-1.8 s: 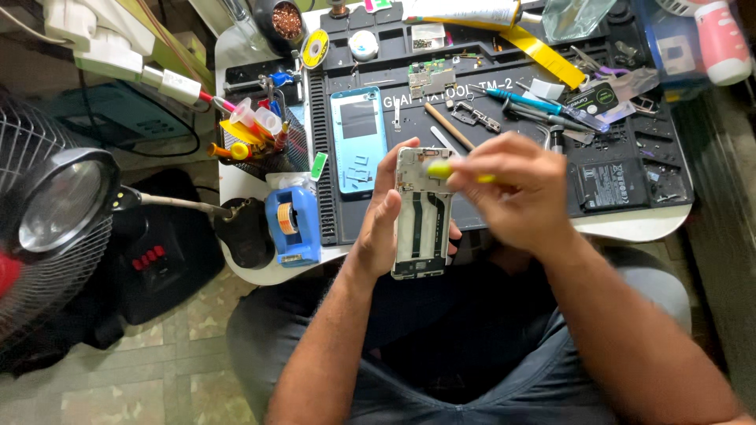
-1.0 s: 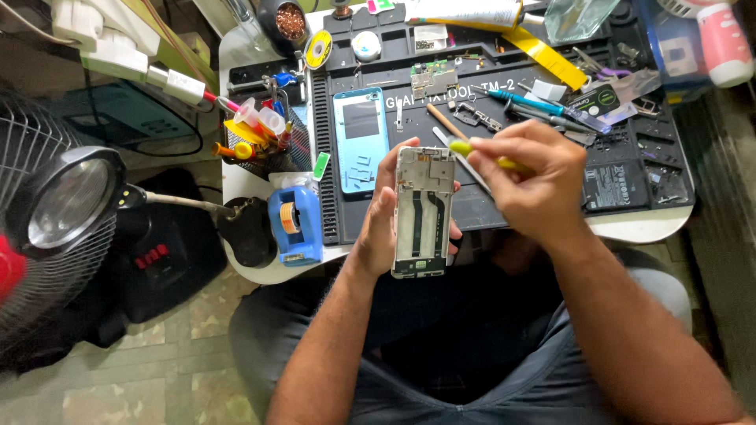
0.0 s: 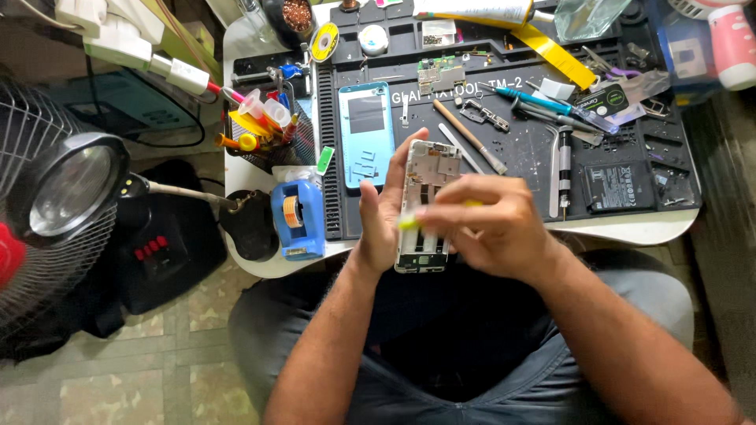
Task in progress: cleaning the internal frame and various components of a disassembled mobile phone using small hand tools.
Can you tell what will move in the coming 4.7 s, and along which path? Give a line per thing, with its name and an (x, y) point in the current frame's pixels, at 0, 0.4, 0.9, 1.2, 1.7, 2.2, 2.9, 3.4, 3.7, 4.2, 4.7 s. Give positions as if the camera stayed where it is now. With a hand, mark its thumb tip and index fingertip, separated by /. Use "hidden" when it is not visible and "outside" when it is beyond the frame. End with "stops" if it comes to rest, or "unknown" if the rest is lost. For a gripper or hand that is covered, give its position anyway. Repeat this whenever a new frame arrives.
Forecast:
small yellow-green brush: (448, 213) (489, 167) (469, 192) (462, 195) (477, 186) (467, 192) (453, 195) (469, 194) (471, 193) (500, 174) (492, 192)
left hand: (354, 184)/(419, 133) (357, 185)/(424, 136) (358, 170)/(408, 130) (361, 170)/(410, 131) (359, 170)/(403, 131) (367, 171)/(407, 132) (372, 176)/(413, 137) (373, 178)/(418, 139) (372, 178)/(414, 139) (359, 175)/(407, 136) (359, 168)/(407, 134)
right hand: (423, 219)/(415, 217) (464, 161)/(464, 155) (438, 188)/(436, 183) (437, 193)/(436, 186) (452, 182)/(450, 179) (437, 191)/(436, 189) (428, 192)/(423, 187) (444, 190)/(442, 185) (444, 188)/(442, 185) (470, 169)/(471, 163) (467, 194)/(464, 194)

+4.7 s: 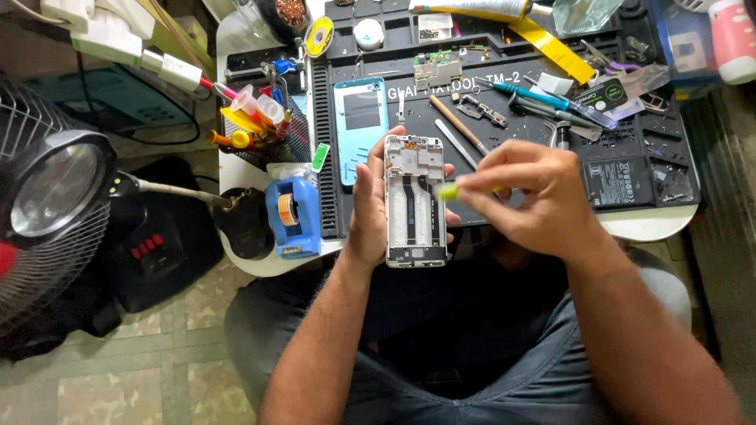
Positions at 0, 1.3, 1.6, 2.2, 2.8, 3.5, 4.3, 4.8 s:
white phone frame with cracked screen: (415, 202) (399, 192) (398, 191) (394, 183) (397, 181) (398, 182) (420, 204) (439, 209)
small yellow-green brush: (487, 189) (482, 210) (492, 194) (464, 236) (464, 224) (462, 226) (503, 184) (519, 172)
left hand: (353, 166)/(402, 130) (359, 165)/(373, 127) (357, 163)/(370, 133) (350, 155)/(390, 135) (354, 151)/(368, 140) (353, 155)/(370, 144) (399, 173)/(407, 135) (430, 202)/(425, 139)
right hand: (462, 192)/(459, 191) (459, 222)/(457, 216) (468, 217)/(462, 205) (443, 245)/(436, 240) (441, 233)/(438, 220) (438, 235)/(435, 221) (477, 189)/(477, 173) (493, 177)/(498, 163)

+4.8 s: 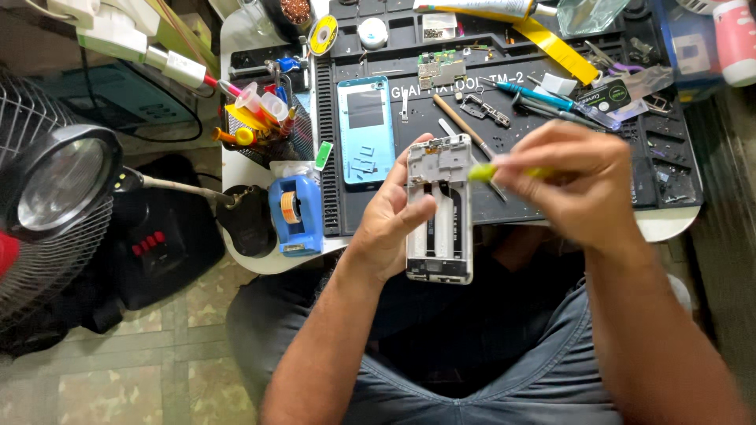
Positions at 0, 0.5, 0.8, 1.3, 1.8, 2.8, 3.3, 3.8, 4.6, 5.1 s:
white phone frame with cracked screen: (441, 209) (437, 225) (438, 225) (438, 217) (438, 212) (407, 221) (401, 217) (406, 218) (432, 231) (435, 234)
small yellow-green brush: (521, 172) (529, 169) (514, 181) (528, 153) (517, 160) (510, 165) (517, 163) (505, 169) (462, 212) (476, 197)
left hand: (431, 201)/(427, 139) (457, 245)/(444, 150) (464, 250)/(445, 146) (470, 240)/(428, 142) (460, 234)/(427, 150) (389, 218)/(460, 157) (371, 193)/(460, 158) (378, 191)/(461, 168) (406, 190)/(448, 189) (414, 189)/(456, 199)
right hand: (495, 177)/(500, 163) (507, 171)/(508, 161) (489, 193)/(492, 169) (508, 139)/(506, 135) (492, 148)/(496, 141) (484, 154)/(488, 144) (495, 148)/(501, 140) (479, 160)/(485, 150) (439, 210)/(435, 210) (455, 197)/(451, 199)

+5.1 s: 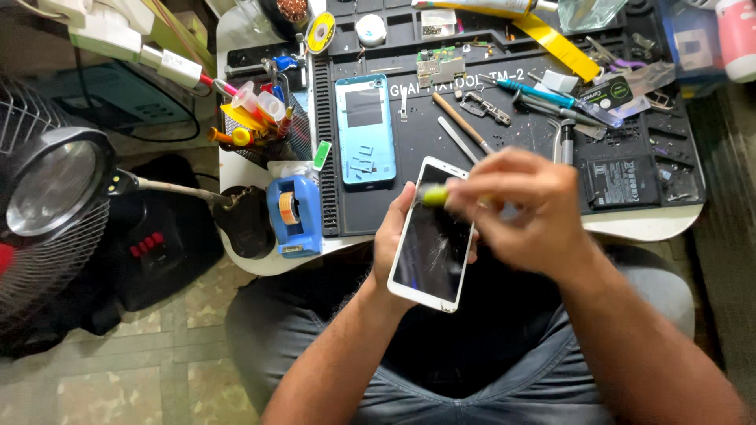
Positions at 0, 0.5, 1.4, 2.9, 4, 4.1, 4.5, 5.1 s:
white phone frame with cracked screen: (433, 235) (426, 226) (403, 218) (404, 227) (406, 204) (397, 202) (350, 182) (431, 181)
small yellow-green brush: (474, 199) (444, 249) (466, 220) (515, 162) (538, 127) stops
left hand: (412, 190)/(455, 200) (402, 192)/(440, 189) (366, 177)/(427, 173) (381, 185)/(447, 168) (380, 187)/(375, 140) (386, 188)/(369, 139) (354, 180)/(297, 129) (446, 175)/(400, 137)
right hand: (453, 199)/(449, 201) (426, 251)/(421, 257) (448, 217)/(444, 224) (488, 151)/(494, 145) (534, 135)/(547, 111) (535, 135)/(546, 111) (545, 137)/(550, 113) (541, 136)/(549, 111)

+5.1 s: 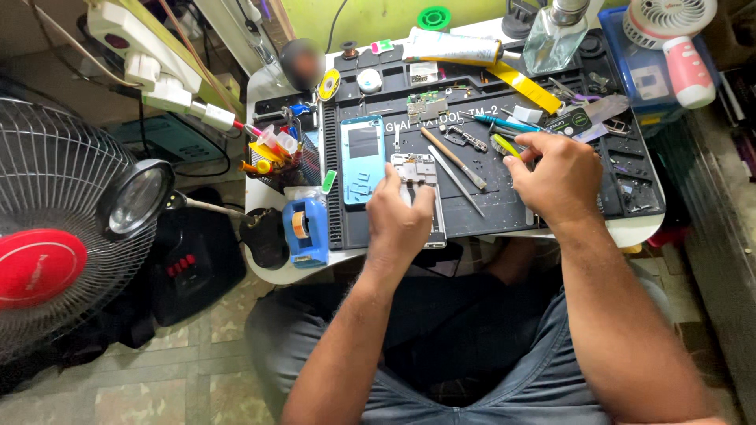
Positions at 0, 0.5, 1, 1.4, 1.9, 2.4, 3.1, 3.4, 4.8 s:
small yellow-green brush: (513, 151) (514, 149) (512, 143) (485, 138) (453, 210) (460, 193) (450, 202) (445, 214) (451, 205)
small black phone bracket: (464, 138) (464, 138) (464, 138) (466, 137) (408, 182) (419, 221) (424, 235) (425, 234) (422, 229)
left hand: (426, 192)/(391, 164) (445, 218)/(399, 181) (391, 195)/(375, 167) (401, 192)/(392, 205) (424, 202)/(399, 162) (409, 216)/(413, 189) (417, 225)/(431, 204) (417, 225)/(429, 201) (414, 221)/(424, 196)
right hand: (513, 159)/(517, 138) (515, 155)/(519, 137) (512, 144)/(510, 132) (478, 148)/(482, 141) (420, 215)/(421, 202) (442, 194)/(433, 174) (436, 196)/(427, 201) (431, 212)/(424, 216) (437, 200)/(427, 201)

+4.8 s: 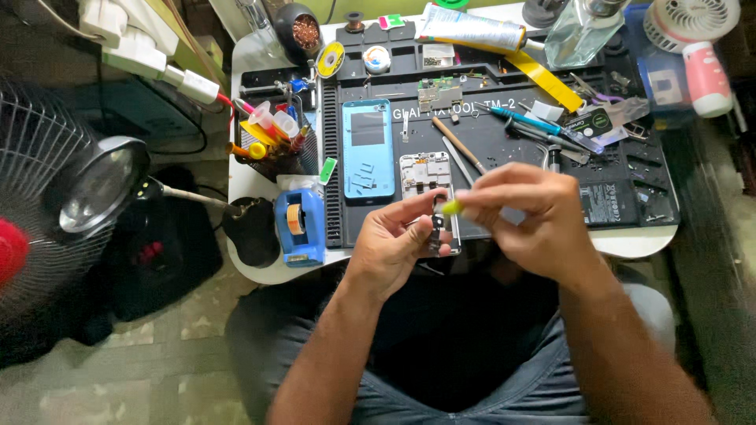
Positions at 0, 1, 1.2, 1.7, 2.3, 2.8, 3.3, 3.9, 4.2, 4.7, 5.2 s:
small black phone bracket: (436, 230) (440, 223) (441, 225) (416, 201) (427, 208) (421, 210) (424, 208) (427, 214) (424, 211) stops
left hand: (429, 222)/(438, 193) (436, 222)/(442, 189) (437, 222)/(444, 188) (424, 216)/(403, 169) (440, 222)/(424, 185) (436, 220)/(422, 184) (448, 221)/(431, 187) (456, 222)/(445, 186) (457, 222)/(445, 187) (448, 217)/(436, 183) (438, 219)/(427, 183)
right hand: (464, 202)/(456, 203) (469, 192)/(462, 196) (465, 194)/(459, 198) (461, 202)/(464, 192) (465, 192)/(465, 189) (455, 207)/(455, 205) (457, 206)/(454, 203) (449, 208)/(448, 207) (450, 207)/(449, 203) (457, 208)/(456, 204) (471, 200)/(468, 197)

